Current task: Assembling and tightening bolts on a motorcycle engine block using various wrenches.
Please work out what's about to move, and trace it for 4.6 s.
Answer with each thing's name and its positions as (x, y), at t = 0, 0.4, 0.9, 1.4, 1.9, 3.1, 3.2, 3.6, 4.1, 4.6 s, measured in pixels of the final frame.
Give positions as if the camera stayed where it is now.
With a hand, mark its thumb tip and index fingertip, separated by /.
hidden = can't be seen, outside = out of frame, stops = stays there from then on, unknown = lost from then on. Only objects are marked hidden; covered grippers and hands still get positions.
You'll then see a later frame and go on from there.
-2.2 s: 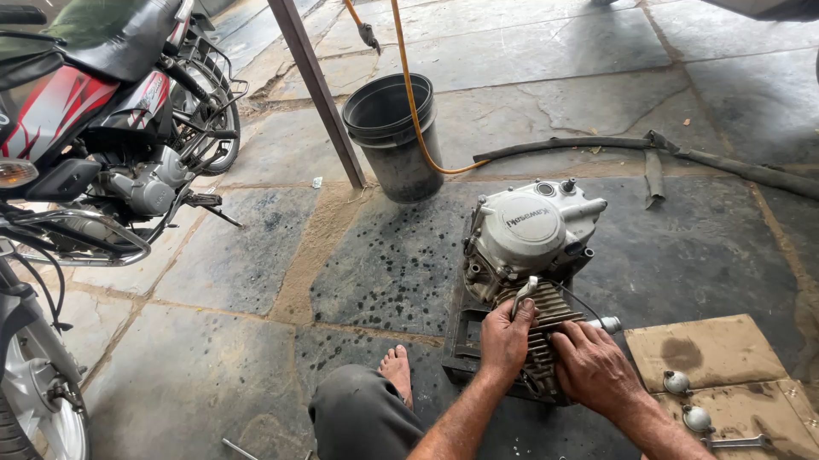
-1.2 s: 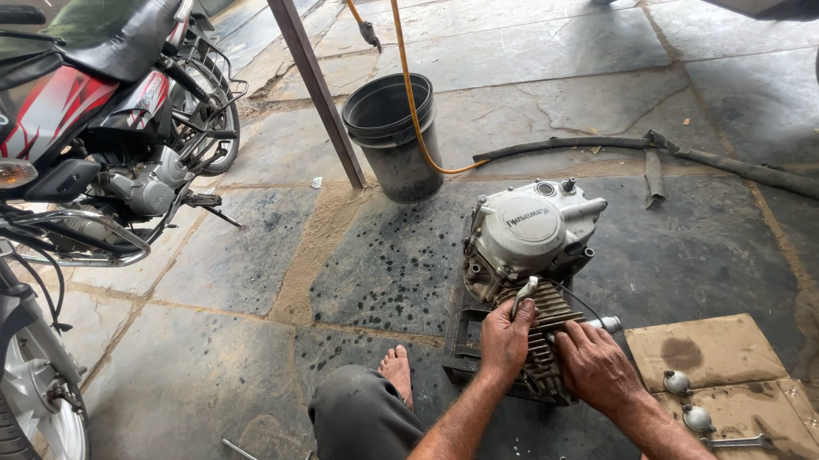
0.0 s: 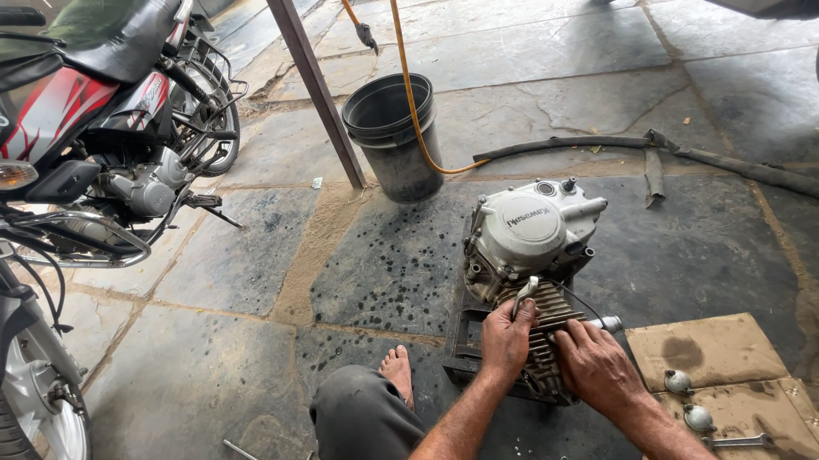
right hand: (562, 350)/(557, 331) (558, 348)/(567, 345) (562, 352)/(561, 340) (559, 352)/(563, 351) (558, 355)/(559, 349) (550, 350)/(556, 342) (553, 354)/(556, 348) (549, 348)/(560, 351) (559, 356)/(561, 353) (560, 357)/(559, 346)

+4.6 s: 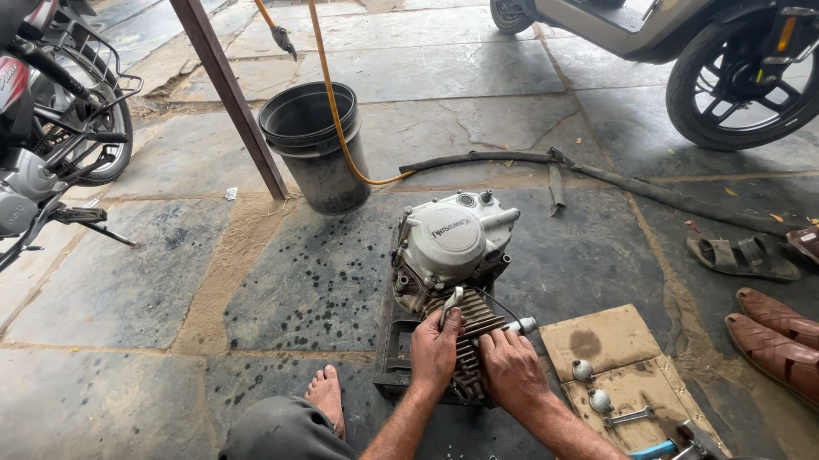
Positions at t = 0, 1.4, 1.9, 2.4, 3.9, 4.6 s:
large ring spanner: (445, 313) (437, 338) (445, 337) (464, 322) (475, 289) (536, 283)
left hand: (457, 308)/(462, 325) (447, 303)/(466, 316) (428, 283)/(459, 290) (472, 298)/(498, 293) (457, 296)/(456, 289) (468, 307)/(463, 301)
right hand: (488, 357)/(487, 346) (484, 358)/(484, 337) (484, 347)/(487, 355) (468, 357)/(465, 344) (470, 304)/(467, 305) (528, 282)/(526, 288)

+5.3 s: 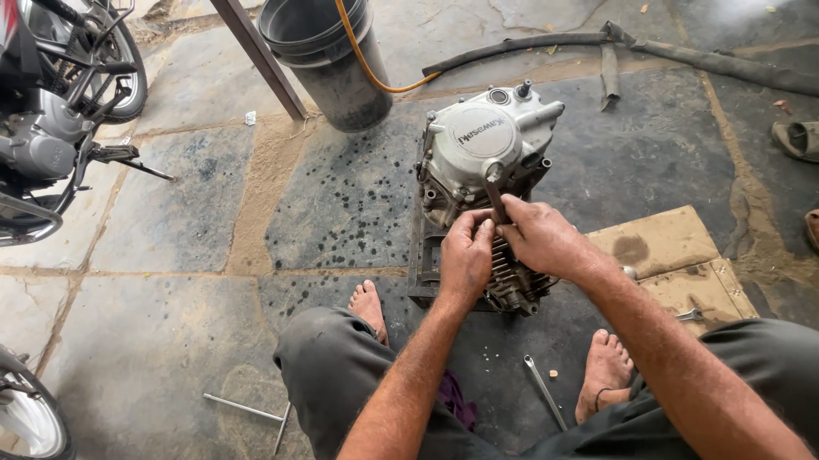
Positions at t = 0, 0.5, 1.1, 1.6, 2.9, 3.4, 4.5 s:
large ring spanner: (500, 215) (524, 188) (564, 185) (506, 204) (480, 198) (504, 190) (506, 180)
left hand: (488, 221)/(494, 214) (506, 237)/(496, 219) (521, 272)/(492, 217) (528, 280)/(488, 218) (527, 270)/(480, 220) (522, 272)/(480, 223) (515, 246)/(515, 242)
right hand: (503, 225)/(504, 214) (516, 210)/(522, 203) (548, 200)/(548, 199) (504, 222)/(507, 221) (449, 183)/(454, 194) (479, 164)/(475, 175) (487, 155)/(487, 166)

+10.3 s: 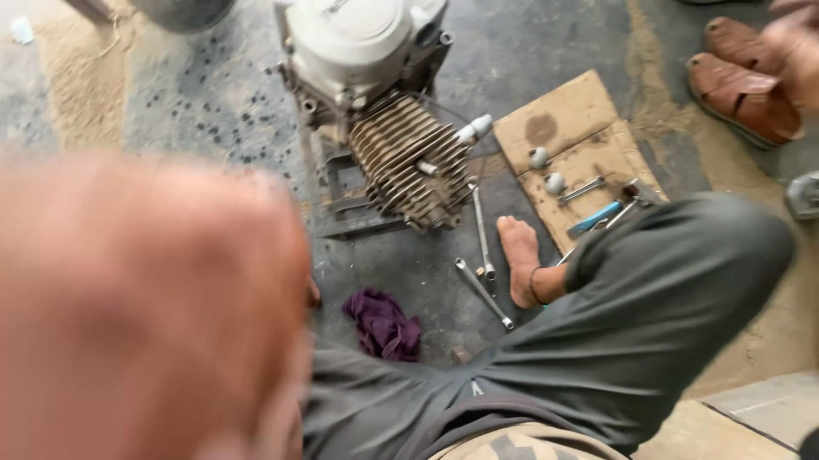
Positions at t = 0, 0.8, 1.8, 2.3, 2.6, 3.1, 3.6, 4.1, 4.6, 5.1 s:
slim offset ring spanner: (614, 220) (614, 220) hidden hidden hidden (482, 81) (375, 129) (401, 167) (414, 162) (390, 212)
left hand: (312, 150)/(322, 170) (447, 175)/(436, 165) (393, 183)/(378, 183) (404, 144)/(388, 141) (379, 276)/(371, 257) (306, 229)/(289, 221) (288, 157)/(293, 144) (353, 166)/(359, 156) (343, 169)/(334, 151) (363, 171)/(377, 150)
right hand: (753, 66)/(756, 62) (547, 266)/(564, 272) (584, 252)/(576, 254) unknown

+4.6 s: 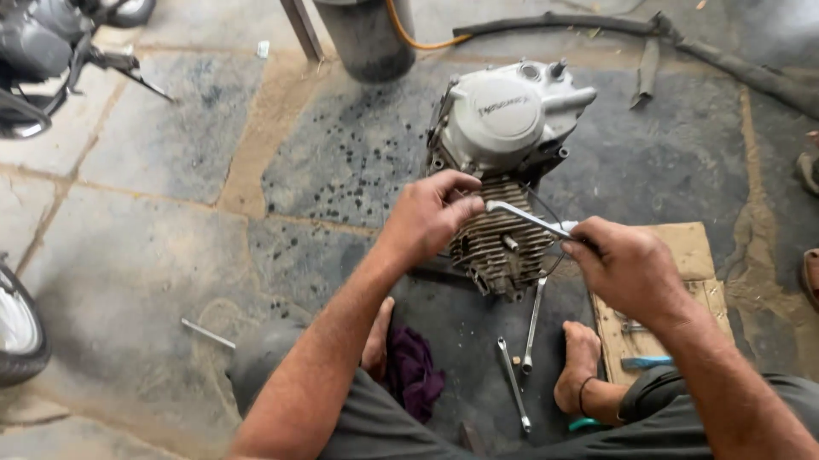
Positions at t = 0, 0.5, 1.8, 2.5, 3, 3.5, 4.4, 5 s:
slim offset ring spanner: (544, 225) (511, 259) (532, 263) (507, 286) (518, 291) (517, 266) (516, 282) (509, 278)
left hand: (481, 205)/(478, 187) (498, 214)/(515, 202) (460, 253)/(461, 255) (473, 270)/(458, 268) (472, 267)/(460, 264) (473, 268)/(462, 269) (458, 292)/(445, 273) (467, 268)/(450, 263)
right hand: (567, 246)/(573, 239) (509, 279)/(498, 284) (525, 259)/(516, 256) (502, 297)/(490, 284) (505, 297)/(492, 288) (492, 270)/(490, 263) (524, 294)/(528, 285) (528, 296)/(526, 287)

